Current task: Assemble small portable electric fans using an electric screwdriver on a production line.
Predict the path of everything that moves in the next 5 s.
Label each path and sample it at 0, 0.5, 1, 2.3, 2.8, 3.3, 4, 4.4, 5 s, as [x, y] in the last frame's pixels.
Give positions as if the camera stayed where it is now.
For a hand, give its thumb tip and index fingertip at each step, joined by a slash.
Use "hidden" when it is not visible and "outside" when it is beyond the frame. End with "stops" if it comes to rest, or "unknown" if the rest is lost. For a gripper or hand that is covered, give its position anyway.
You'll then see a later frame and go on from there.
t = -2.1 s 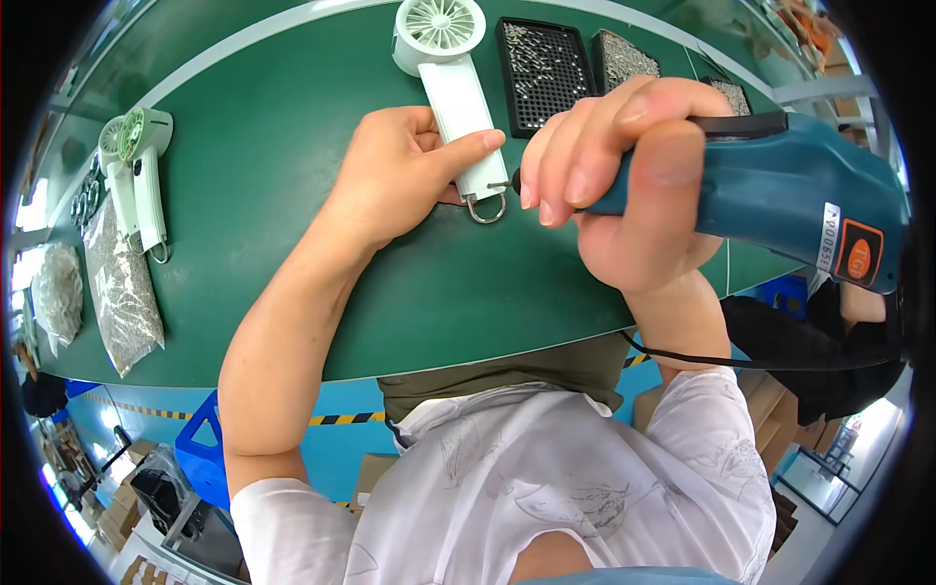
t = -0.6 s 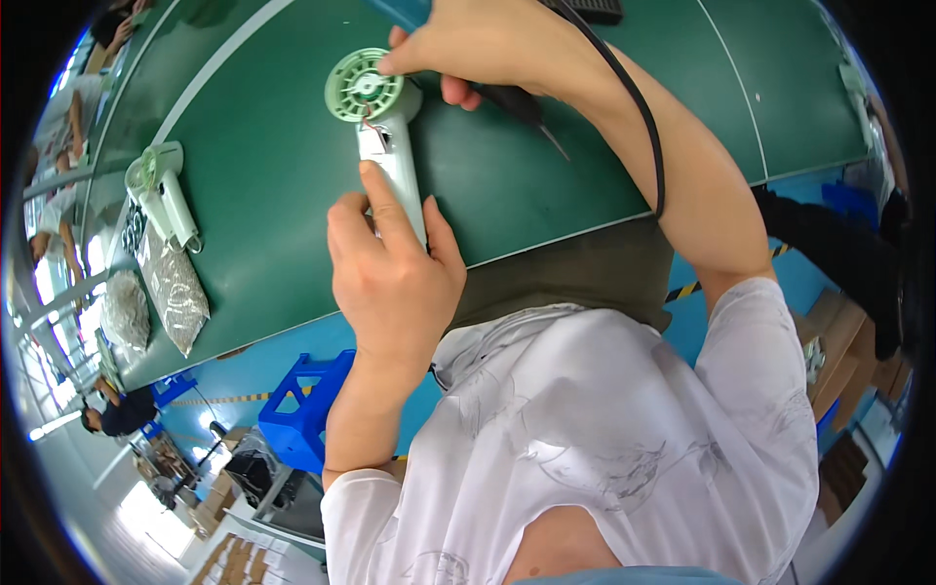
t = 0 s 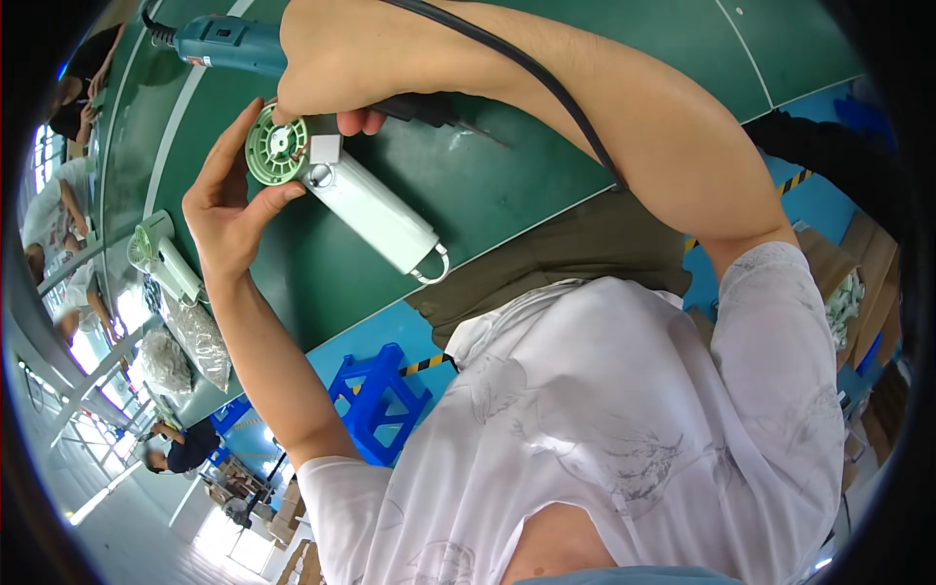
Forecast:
teal electric screwdriver: [271, 51] [292, 50] [290, 68] outside outside hidden hidden hidden outside
mint green handheld fan: [339, 187] [339, 186] [344, 188] [384, 174] stops
left hand: [301, 190]/[256, 108] [298, 186]/[260, 99] [312, 192]/[283, 102] [363, 173]/[328, 77] unknown
right hand: [349, 32]/[392, 47] [290, 106]/[334, 115] [308, 127]/[336, 101] unknown

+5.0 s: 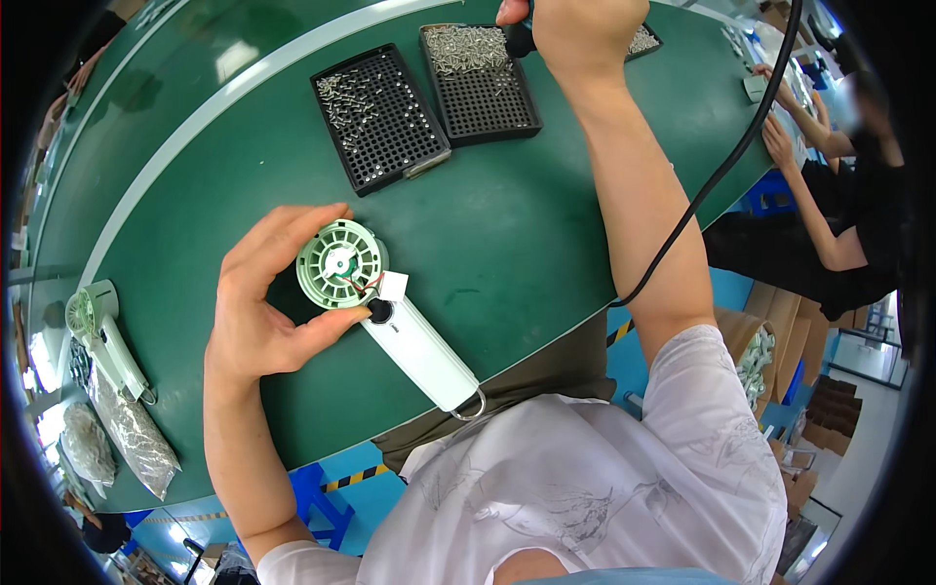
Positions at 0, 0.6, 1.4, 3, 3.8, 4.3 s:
teal electric screwdriver: [526, 29] [546, 21] [318, 140] hidden outside outside
right hand: outside outside [220, 6]/[220, 115] outside outside outside

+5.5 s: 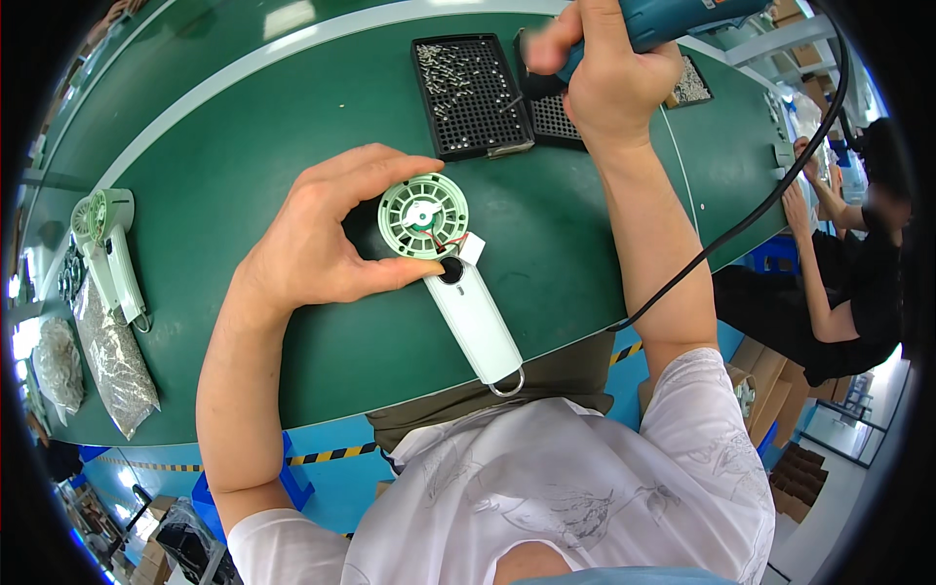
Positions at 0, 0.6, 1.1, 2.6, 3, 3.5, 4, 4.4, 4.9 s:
teal electric screwdriver: [646, 20] [639, 19] [622, 12] [427, 26] [500, 15] [712, 51] [669, 42] [660, 37] [675, 40]
right hand: outside/[578, 4] outside outside [290, 145]/[317, 94] [318, 98]/[346, 91] outside outside/[594, 1] outside/[583, 0] outside

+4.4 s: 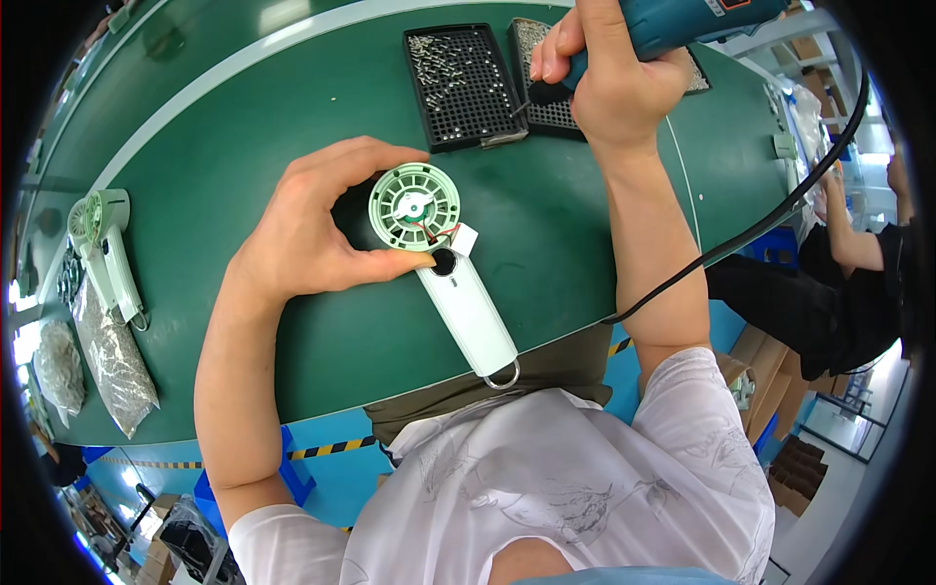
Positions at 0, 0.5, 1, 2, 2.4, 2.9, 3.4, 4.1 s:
teal electric screwdriver: [655, 25] [671, 27] [728, 108] [675, 34] [652, 31] [696, 43] [680, 32] [640, 23]
left hand: [423, 255]/[422, 163] [422, 256]/[419, 162] [425, 249]/[429, 162] [432, 247]/[446, 158] [432, 252]/[447, 188] [433, 252]/[446, 185] [431, 247]/[455, 186] [427, 247]/[448, 183]
right hand: outside outside [735, 41]/outside outside outside outside outside outside

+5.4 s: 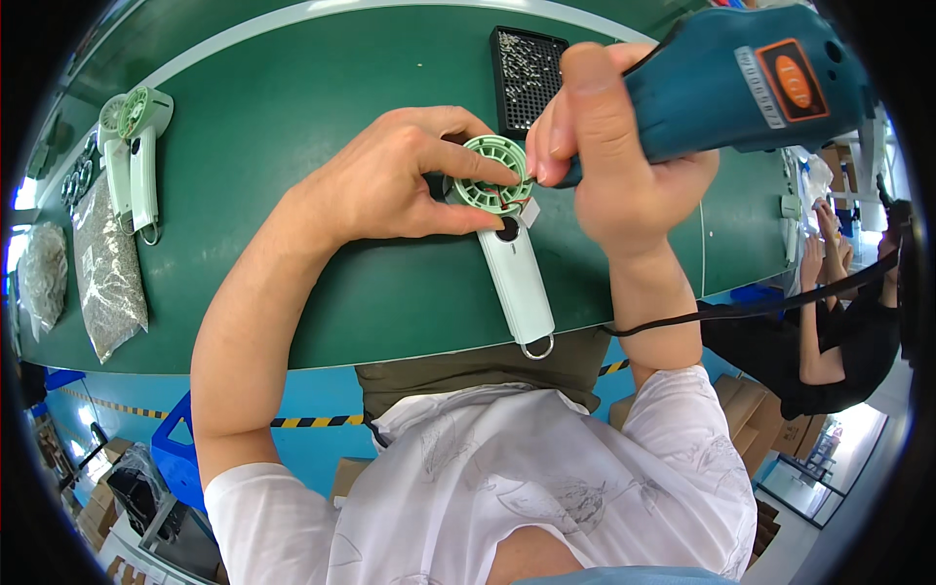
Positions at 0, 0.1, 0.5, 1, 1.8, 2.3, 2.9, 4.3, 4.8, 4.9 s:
teal electric screwdriver: [687, 99] [691, 104] [670, 94] [784, 148] [534, 110] [544, 107] [630, 92] [867, 260] [845, 229] [832, 213]
mint green handheld fan: [509, 247] [507, 250] [503, 248] [453, 226] [328, 230] [355, 231] [314, 14] [763, 198] [763, 218] [762, 223]
mint green handheld fan: [143, 155] [143, 155] [143, 155] [143, 155] [143, 155] [143, 155] [143, 155] [143, 155] [143, 155] [120, 143]
left hand: [485, 222]/[511, 177] [485, 225]/[512, 179] [476, 224]/[505, 181] [435, 190]/[464, 69] [275, 200]/[381, 36] [290, 210]/[393, 44] outside [756, 215]/[759, 186] [209, 81]/[180, 86] [168, 139]/[139, 148]
right hand: [581, 64]/[582, 66] [560, 76]/[572, 74] [516, 91]/[535, 98] [812, 141]/[785, 131] [467, 160]/[465, 121] [471, 158]/[473, 117] [577, 85]/[567, 77] [871, 291]/[867, 257] [844, 220]/[839, 194] [832, 200]/[827, 175]

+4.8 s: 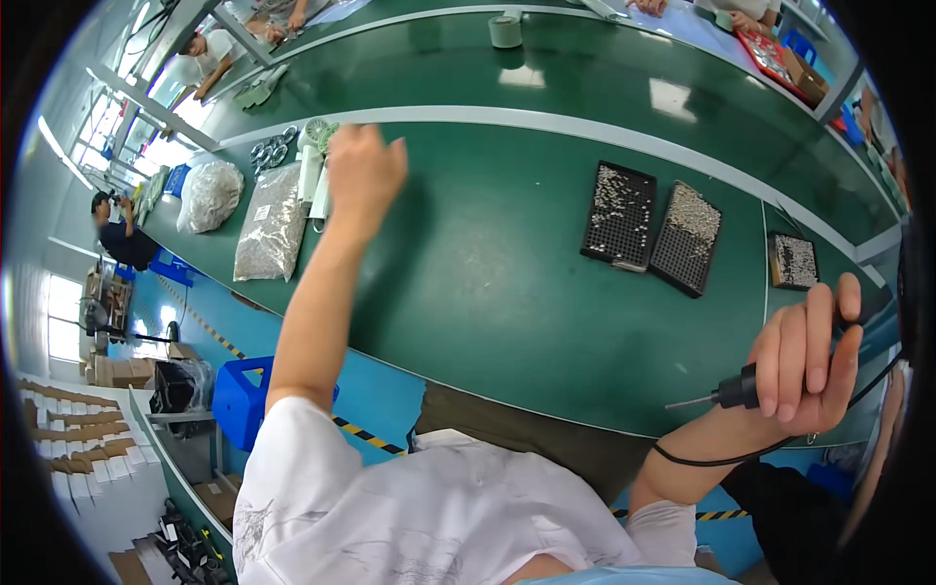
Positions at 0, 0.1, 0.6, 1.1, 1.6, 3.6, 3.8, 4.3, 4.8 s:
teal electric screwdriver: [856, 348] [835, 328] [735, 252] [664, 235] [582, 241] [728, 214] [729, 210] [696, 208] [734, 208]
mint green handheld fan: [325, 183] [334, 159] [368, 164] [469, 201] [491, 186] [543, 194] stops
left hand: [397, 143]/[376, 137] [358, 167]/[334, 161] [385, 177]/[370, 178] [456, 181]/[526, 187] [462, 191]/[532, 191] [558, 240]/[555, 244] [560, 238]/[556, 242] [550, 241]/[548, 248] [567, 234]/[562, 246]
right hand: [856, 337]/[849, 307] [839, 314]/[829, 284] [710, 240]/[689, 216] [609, 236]/[613, 218] [506, 283]/[537, 251] [705, 172]/[691, 175] [705, 173]/[691, 174] [632, 179]/[642, 180] [694, 175]/[685, 168]

